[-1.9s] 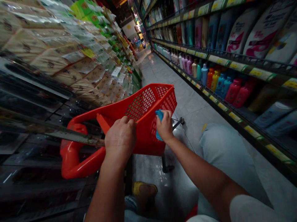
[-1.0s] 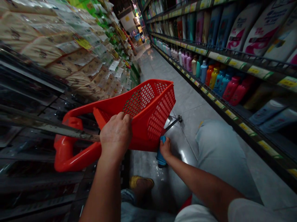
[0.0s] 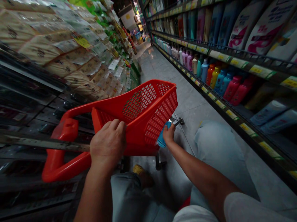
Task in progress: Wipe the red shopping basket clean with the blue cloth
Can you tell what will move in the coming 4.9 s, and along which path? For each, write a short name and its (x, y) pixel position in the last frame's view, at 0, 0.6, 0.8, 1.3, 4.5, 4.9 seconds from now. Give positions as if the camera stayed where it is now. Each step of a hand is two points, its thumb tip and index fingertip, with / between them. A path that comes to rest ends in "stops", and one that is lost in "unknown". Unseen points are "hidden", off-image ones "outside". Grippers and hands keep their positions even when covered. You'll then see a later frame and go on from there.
red shopping basket cart: (134, 116) (131, 121) (134, 119) (131, 120) (135, 128) (137, 133)
blue cloth: (163, 136) (168, 116) (170, 124) (175, 118) (179, 152) (190, 145)
left hand: (121, 129)/(123, 133) (119, 135)/(118, 141) (134, 124)/(130, 130) (157, 109)/(153, 116) (162, 163)/(164, 170) (163, 177)/(165, 176)
right hand: (166, 122)/(167, 119) (172, 109)/(174, 104) (174, 112)/(175, 109) (180, 107)/(182, 105) (182, 132)/(182, 133) (187, 124)/(188, 125)

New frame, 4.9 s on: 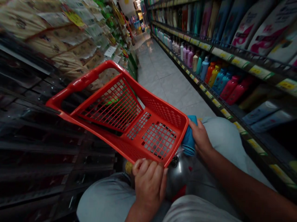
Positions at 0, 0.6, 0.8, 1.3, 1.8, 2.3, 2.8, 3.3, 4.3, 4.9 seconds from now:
red shopping basket cart: (137, 122) (134, 130) (130, 132) (114, 128) (96, 124) (91, 121) (86, 123) (89, 127) (102, 111) (108, 110)
blue cloth: (189, 137) (181, 120) (180, 122) (185, 110) (137, 73) (126, 67) (80, 83) (80, 106) (112, 95) (98, 118)
left hand: (163, 166)/(165, 166) (162, 191)/(165, 181) (122, 158)/(128, 154) (89, 142)/(97, 144) (73, 145)/(92, 145) (74, 135)/(88, 141) (78, 134)/(89, 142) (80, 135)/(92, 142) (73, 127)/(88, 133) (78, 129)/(92, 133)
right hand: (188, 116)/(188, 118) (182, 121)/(176, 113) (188, 123)/(176, 115) (167, 110)/(156, 105) (120, 77)/(118, 73) (106, 69)/(106, 64) (58, 94)/(52, 92) (80, 106)/(77, 102) (110, 100)/(111, 90) (103, 120)/(94, 115)

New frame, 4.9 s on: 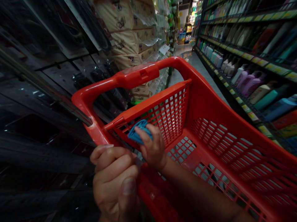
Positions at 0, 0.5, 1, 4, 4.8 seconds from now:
red shopping basket cart: (190, 148) (192, 151) (194, 154) outside outside
blue cloth: (140, 132) (148, 144) (156, 154) (145, 186) hidden
right hand: (145, 138)/(138, 126) (155, 147)/(148, 140) (159, 159)/(154, 151) (137, 177)/(129, 167) unknown

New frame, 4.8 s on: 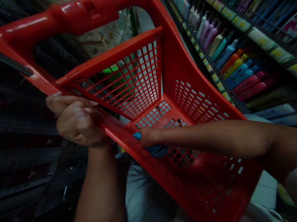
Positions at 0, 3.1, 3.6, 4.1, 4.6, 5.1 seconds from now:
red shopping basket cart: (162, 114) (163, 123) (179, 126) (278, 131) hidden hidden
blue cloth: hidden (198, 101) (209, 109) (256, 136) outside outside
left hand: (79, 114)/(104, 123) (227, 196)/(212, 193) (212, 185)/(201, 179) (233, 182)/(219, 165) (266, 195)/(277, 167) (256, 189)/(259, 160)

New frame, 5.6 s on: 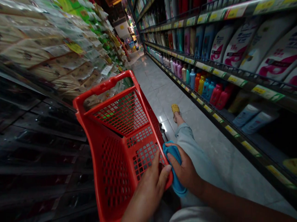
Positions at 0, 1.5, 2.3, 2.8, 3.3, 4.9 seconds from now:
red shopping basket cart: (125, 145) hidden hidden (140, 118) (137, 122) (129, 116)
blue cloth: (174, 165) (165, 136) (167, 137) (166, 134) (163, 136) (155, 114)
right hand: (169, 153)/(166, 146) (164, 137)/(161, 132) (164, 133)/(162, 129) (164, 125)/(165, 122) (162, 127)/(163, 124) (155, 108)/(158, 104)

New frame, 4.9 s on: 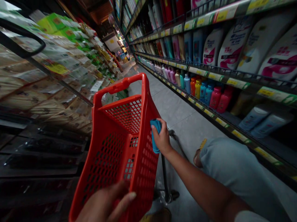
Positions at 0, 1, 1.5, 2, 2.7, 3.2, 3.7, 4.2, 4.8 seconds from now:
red shopping basket cart: (123, 148) (126, 135) (123, 144) (121, 142) (121, 148) (103, 163) (99, 167) (96, 170) (93, 177)
blue cloth: (155, 134) (161, 145) (157, 149) (160, 123) (175, 102) (182, 113) (146, 93) (145, 102) (162, 121)
left hand: (134, 177)/(136, 168) (139, 130)/(138, 133) (137, 132)/(136, 135) (139, 140)/(137, 142) (130, 155)/(131, 155) (142, 136)/(142, 138) (140, 163)/(138, 162) (132, 183)/(135, 186) (124, 190)/(133, 195)
right hand: (154, 128)/(157, 122) (162, 134)/(162, 133) (161, 139)/(162, 138) (161, 118)/(163, 113) (171, 89)/(174, 83) (162, 104)/(163, 102) (142, 104)/(140, 97) (131, 112)/(138, 107) (145, 129)/(154, 127)

